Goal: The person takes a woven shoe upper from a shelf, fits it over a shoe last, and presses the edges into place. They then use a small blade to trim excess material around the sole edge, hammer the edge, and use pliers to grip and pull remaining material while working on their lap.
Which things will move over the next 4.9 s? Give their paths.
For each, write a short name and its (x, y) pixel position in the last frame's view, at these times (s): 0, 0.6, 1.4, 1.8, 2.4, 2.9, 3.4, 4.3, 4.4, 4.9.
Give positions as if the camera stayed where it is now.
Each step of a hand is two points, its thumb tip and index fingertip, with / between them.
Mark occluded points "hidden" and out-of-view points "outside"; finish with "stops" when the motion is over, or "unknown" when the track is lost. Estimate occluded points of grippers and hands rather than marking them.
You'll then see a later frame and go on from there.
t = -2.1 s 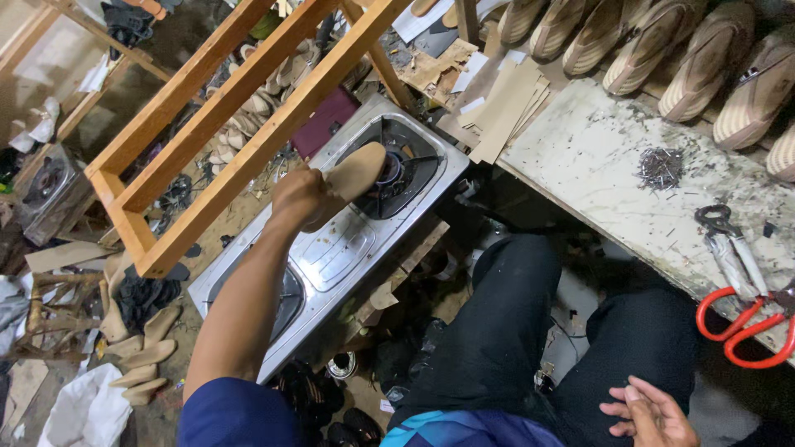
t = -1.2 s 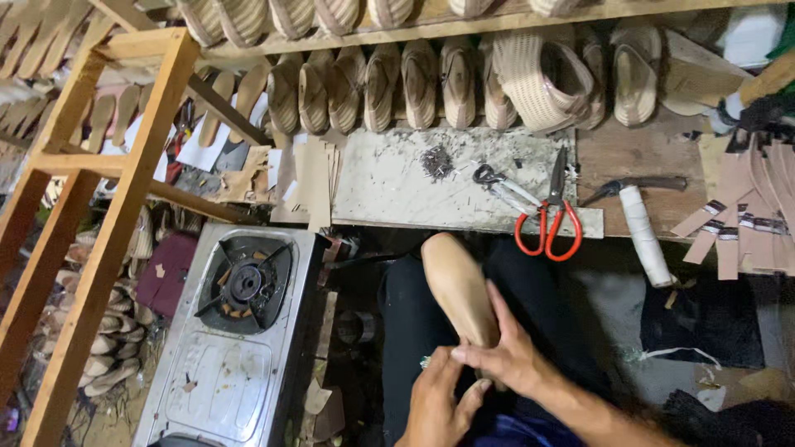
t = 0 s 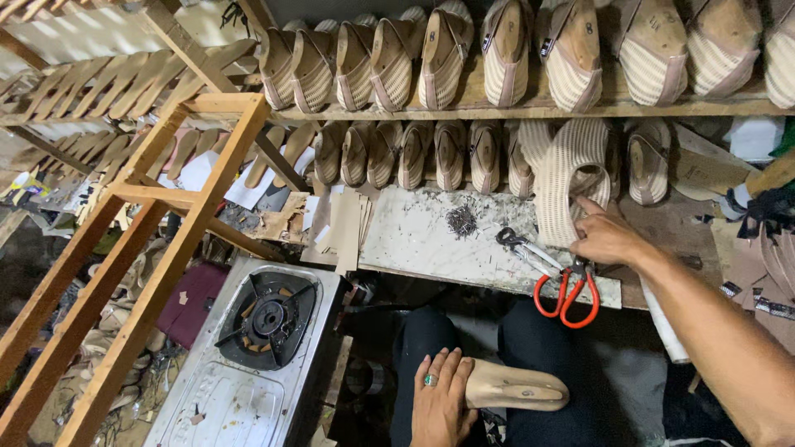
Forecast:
beige shoe last: (503, 386) (500, 381) (498, 383) (499, 385) (495, 383) (495, 380) (494, 382) (487, 376) (486, 377) (494, 380)
cream woven shoe upper: (571, 180) (661, 197) (475, 402) (473, 402) (471, 397) (472, 397) (479, 396) (477, 388) (477, 387) (486, 388)
left hand: (471, 414)/(469, 358) (487, 410)/(466, 349) (429, 390)/(437, 385) (429, 387)/(436, 377) (423, 373)/(435, 372) (418, 377)/(430, 377) (419, 381)/(418, 391) (414, 370)/(413, 380) stops
right hand: (556, 244)/(548, 221) (681, 249)/(690, 236) (569, 426)/(562, 398) (563, 419)/(558, 380) (563, 404)/(553, 371) (555, 404)/(553, 387) (555, 416)/(559, 398) (546, 392)/(543, 363) (544, 393)/(543, 366) (558, 390)/(557, 364)

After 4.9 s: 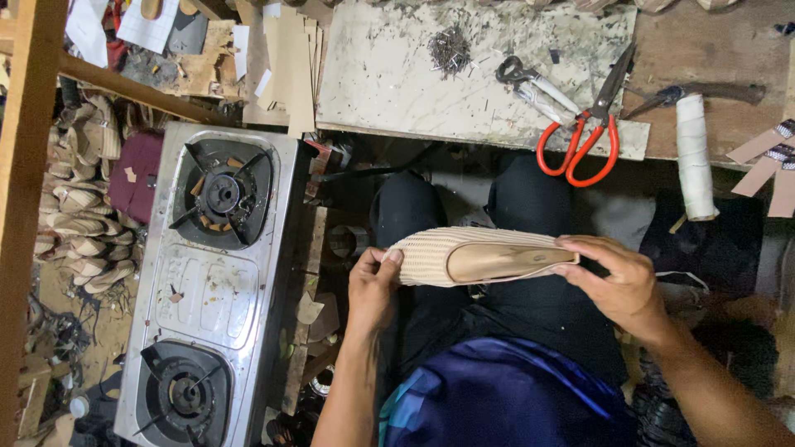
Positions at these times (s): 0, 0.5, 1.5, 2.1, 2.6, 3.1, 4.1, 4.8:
beige shoe last: (487, 260) (490, 253) (483, 359) (461, 308) (470, 306) (466, 310) (460, 310) (467, 312)
cream woven shoe upper: (475, 256) (477, 250) (483, 364) (453, 278) (467, 274) (466, 280) (460, 279) (470, 283)
left hand: (396, 253)/(396, 262) (399, 241)/(402, 249) (472, 298)/(480, 293) (457, 301)/(463, 239) (474, 289)/(482, 240) (478, 297)/(486, 246) (469, 296)/(477, 242) (480, 304)/(487, 248)
right hand: (561, 269)/(565, 242) (563, 267)/(568, 242) (500, 416)/(473, 358) (472, 297)/(461, 238) (491, 295)/(487, 231) (486, 288)/(483, 254) (484, 283)/(477, 262) (500, 285)/(489, 269)

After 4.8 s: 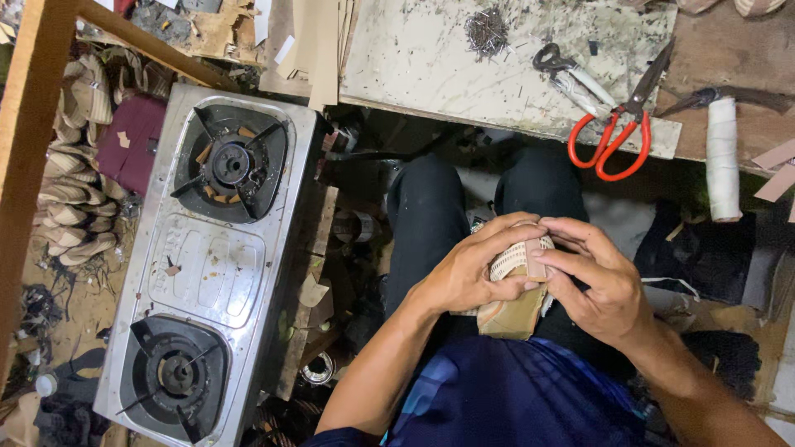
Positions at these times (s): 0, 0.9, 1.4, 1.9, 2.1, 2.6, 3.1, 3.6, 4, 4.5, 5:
beige shoe last: (512, 296) (511, 297) (514, 298) (516, 297) (519, 297) (521, 295) (525, 299) (525, 304) (523, 305) (569, 307) (536, 260)
cream woven shoe upper: (517, 266) (515, 267) (520, 268) (522, 267) (525, 267) (528, 266) (528, 270) (527, 272) (520, 308) (573, 323) (505, 253)
left hand: (525, 287)/(539, 231) (519, 285)/(537, 232) (523, 287)/(540, 233) (524, 285)/(546, 237) (527, 284)/(546, 235) (529, 284)/(545, 233) (534, 286)/(550, 238) (533, 290)/(547, 236) (517, 284)/(531, 256) (567, 330)/(575, 295) (562, 288)/(568, 259)
right hand: (548, 269)/(540, 252) (548, 273)/(541, 255) (562, 265)/(548, 256) (551, 267)/(550, 254) (543, 281)/(547, 255) (547, 289)/(547, 256) (547, 277)/(551, 260) (541, 276)/(547, 252) (569, 324)/(570, 289) (623, 344)/(635, 315) (586, 287)/(586, 261)

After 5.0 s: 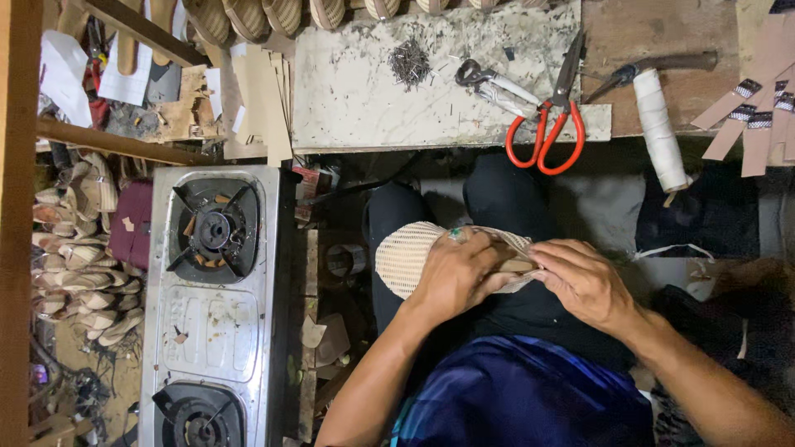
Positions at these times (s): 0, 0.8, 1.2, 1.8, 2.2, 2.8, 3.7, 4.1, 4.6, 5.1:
beige shoe last: (484, 261) (466, 251) (461, 255) (472, 264) (482, 265) (454, 295) (440, 292) (430, 288) (455, 308) (444, 307)
cream woven shoe upper: (453, 260) (451, 251) (452, 256) (460, 266) (466, 278) (448, 295) (451, 285) (440, 281) (461, 300) (450, 299)
metal pincers with white-wrapped handles: (492, 87) (492, 87) (492, 87) (492, 87) (492, 87) (492, 87) (477, 79) (496, 55) (495, 279) (474, 273)
left hand: (508, 283)/(508, 254) (397, 242)/(386, 252) (383, 246)/(382, 251) (375, 252)/(377, 257) (381, 273)/(387, 281) (405, 324)/(391, 303) (426, 256)/(428, 234) (420, 254)/(415, 226) (459, 278)/(454, 243) (442, 280)/(439, 239)
right hand: (542, 275)/(535, 250) (535, 267)/(531, 246) (535, 269)/(535, 249) (550, 273)/(547, 249) (531, 282)/(536, 257) (462, 312)/(464, 281) (461, 108)/(471, 67) (501, 84)/(504, 54) (502, 285)/(490, 281) (475, 284)/(483, 276)

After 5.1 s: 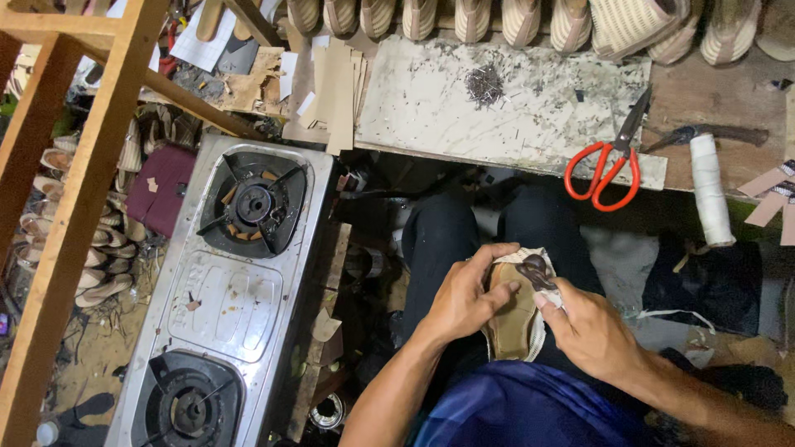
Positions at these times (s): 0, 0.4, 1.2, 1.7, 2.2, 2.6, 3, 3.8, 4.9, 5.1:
beige shoe last: (512, 313) (525, 319) (521, 311) (492, 295) (526, 253) (502, 271) (495, 290) (514, 330) (521, 340) (523, 360)
cream woven shoe upper: (519, 307) (533, 316) (531, 306) (498, 292) (511, 271) (496, 271) (488, 283) (513, 309) (523, 316) (519, 335)
metal pincers with white-wrapped handles: (547, 286) (562, 301) (616, 319) (575, 375) (611, 373) stops
left hand: (514, 287)/(516, 248) (537, 270)/(538, 260) (513, 288)/(511, 245) (472, 263)/(464, 234) (422, 260)/(449, 224) (458, 266)/(457, 243) (467, 284)/(460, 250) (484, 303)/(494, 270) (485, 290)/(501, 276) (521, 297)/(558, 305)
right hand: (539, 298)/(543, 293) (562, 319)/(574, 318) (604, 325)/(598, 316) (582, 376)/(584, 361) (587, 311)/(588, 276) (553, 328)/(568, 296) (543, 373)/(552, 335) (547, 288)/(544, 282) (568, 306)/(568, 300) (568, 323)/(569, 316)

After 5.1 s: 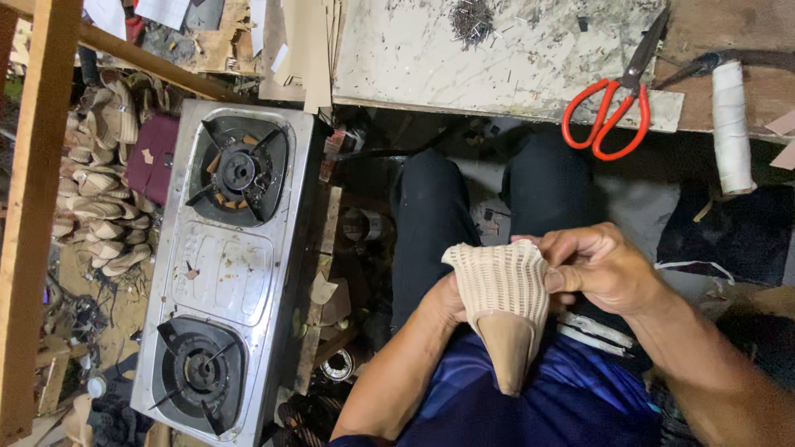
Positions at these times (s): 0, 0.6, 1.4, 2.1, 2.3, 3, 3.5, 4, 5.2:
beige shoe last: (504, 320) (501, 197) (489, 213) (485, 201) (498, 208) (508, 221) (510, 225) (539, 192) (473, 242)
cream woven shoe upper: (502, 296) (507, 197) (489, 213) (485, 201) (498, 208) (508, 221) (511, 222) (550, 190) (481, 249)
metal pincers with white-wrapped handles: (589, 332) (560, 320) (561, 208) (558, 199) (569, 208) (620, 226) (579, 242) (602, 272) (467, 311)
left hand: (504, 257)/(546, 263) (500, 239)/(470, 202) (533, 228)/(516, 209) (517, 209)/(511, 197) (530, 224)/(526, 209) (541, 241)/(531, 228) (543, 241)/(533, 228) (556, 221)/(541, 189) (436, 296)/(432, 276)
right hand: (554, 282)/(555, 275) (559, 330)/(573, 304) (566, 223)/(555, 213) (555, 218)/(564, 228) (576, 231)/(588, 228) (598, 219)/(589, 237) (566, 255)/(566, 260) (587, 275)/(572, 279) (466, 322)/(462, 294)

